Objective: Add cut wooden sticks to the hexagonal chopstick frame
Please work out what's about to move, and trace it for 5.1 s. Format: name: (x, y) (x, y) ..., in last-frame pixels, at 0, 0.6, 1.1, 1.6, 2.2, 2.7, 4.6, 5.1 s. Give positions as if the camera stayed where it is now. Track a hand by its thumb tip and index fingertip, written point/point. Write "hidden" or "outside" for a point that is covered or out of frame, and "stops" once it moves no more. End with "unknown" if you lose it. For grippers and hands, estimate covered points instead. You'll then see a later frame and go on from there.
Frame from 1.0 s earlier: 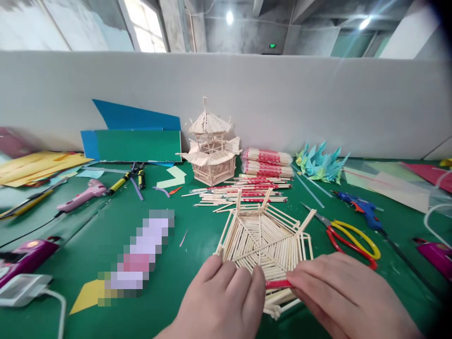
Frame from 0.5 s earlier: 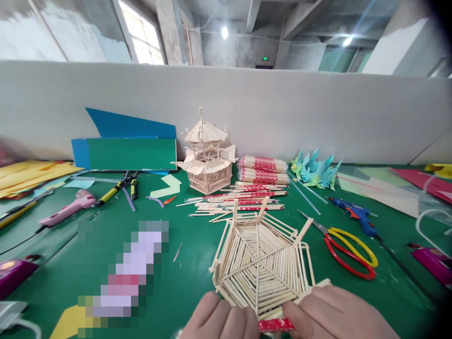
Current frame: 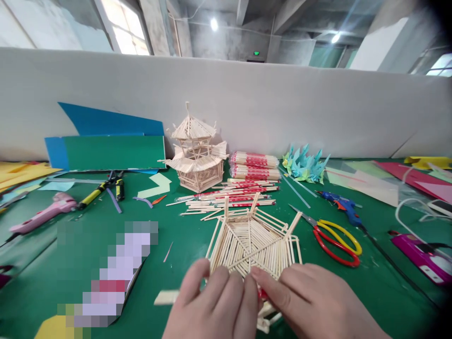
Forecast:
wooden chopstick: (237, 296) (245, 272) (240, 280) (247, 284) (203, 230) (201, 231) hidden (196, 231)
wooden chopstick: (237, 293) (244, 270) (241, 278) (248, 281) (202, 229) (201, 230) hidden (192, 231)
clear and red chopstick wrapper: (262, 294) (278, 271) (254, 278) (277, 283) (211, 225) (212, 224) (367, 253) hidden
translucent glue stick: (306, 188) (306, 188) (306, 188) (306, 188) (296, 182) hidden (292, 188) (292, 188)
left hand: (243, 291)/(248, 280) (214, 275)/(223, 283) (230, 279)/(238, 284) (229, 281)/(228, 279) (185, 249)/(189, 244) (189, 247)/(190, 242) unknown
right hand: (280, 291)/(257, 273) (299, 274)/(281, 266) (276, 279)/(259, 267) (289, 281)/(277, 280) (293, 180)/(294, 176) unknown

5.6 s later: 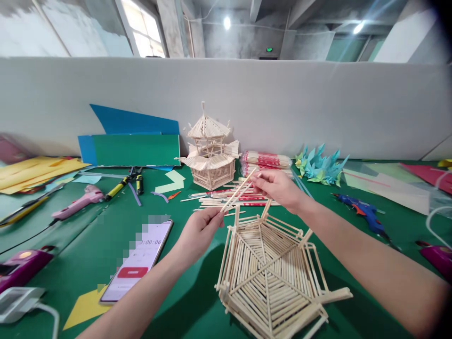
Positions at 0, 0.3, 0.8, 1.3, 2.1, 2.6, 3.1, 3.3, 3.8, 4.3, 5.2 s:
hexagonal chopstick frame: (267, 269) (267, 269) (267, 269) (264, 268) (258, 234) stops
wooden chopstick: (235, 196) (269, 188) (310, 220) (299, 210) (273, 179) (324, 220) (276, 240) (273, 246) (270, 250) (271, 245) (284, 244)
wooden chopstick: (232, 195) (214, 190) (219, 224) (204, 225) stops
left hand: (227, 213)/(225, 229) (211, 208)/(211, 220) (214, 229)/(218, 229) (231, 324)/(221, 261) (244, 266)/(232, 242) (239, 264)/(232, 236) (237, 258)/(237, 234) (237, 258)/(236, 231) (235, 256)/(238, 247) (236, 254)/(235, 244) (241, 249)/(243, 244)
right hand: (251, 180)/(249, 185) (304, 172)/(300, 177) (345, 234)/(341, 235) (326, 218)/(324, 219) (297, 182)/(291, 182) (379, 231)/(373, 231) (324, 253)/(318, 248) (314, 251)/(308, 248) (312, 252)/(305, 249) (321, 248)/(313, 246) (334, 238)/(327, 241)

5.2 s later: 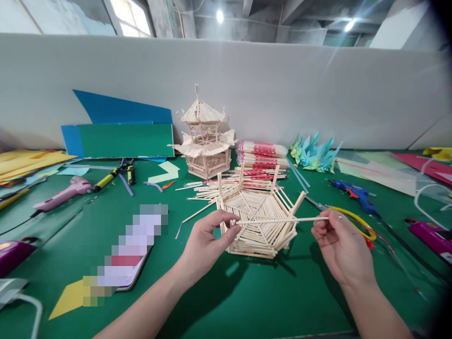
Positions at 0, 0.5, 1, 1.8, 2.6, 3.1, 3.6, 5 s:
wooden chopstick: (281, 220) (282, 222) (288, 223) (287, 224) (287, 226) (295, 227) (294, 236) (292, 238)
left hand: (237, 227)/(240, 223) (238, 227)/(242, 227) (238, 231)/(242, 225) (238, 228)/(243, 230) stops
right hand: (330, 213)/(323, 217) (334, 216)/(325, 219) (325, 218)/(316, 222) (323, 218)/(315, 221) (317, 224)/(308, 224) (312, 224)/(302, 224) (305, 236)/(297, 235) (305, 236)/(294, 233)

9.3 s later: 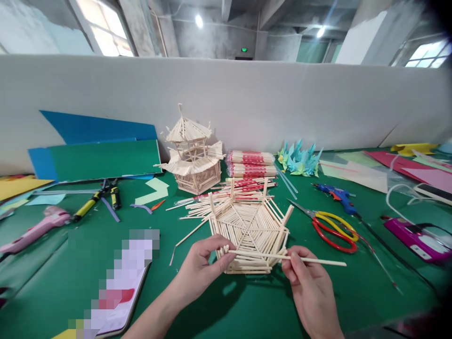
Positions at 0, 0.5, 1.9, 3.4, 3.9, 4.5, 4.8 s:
left hand: (234, 254)/(237, 257) (235, 254)/(237, 260) (233, 253)/(239, 249) (268, 256)/(270, 246) (278, 256)/(282, 254) stops

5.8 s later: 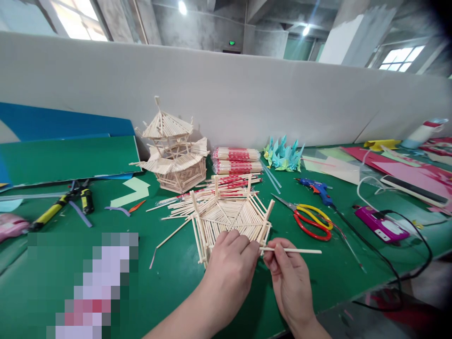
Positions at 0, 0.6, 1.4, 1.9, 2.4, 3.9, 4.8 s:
left hand: (255, 251)/(258, 261) (254, 251)/(261, 255) (253, 251)/(260, 254) (252, 252)/(259, 256) (252, 257)/(255, 261) (213, 249)/(220, 251) (215, 249)/(221, 252)
right hand: (277, 244)/(271, 245) (308, 237)/(305, 232) (323, 217)/(320, 216) (359, 249)/(356, 253) (320, 261)/(311, 243) (281, 256)/(271, 255) (281, 252)/(272, 253)

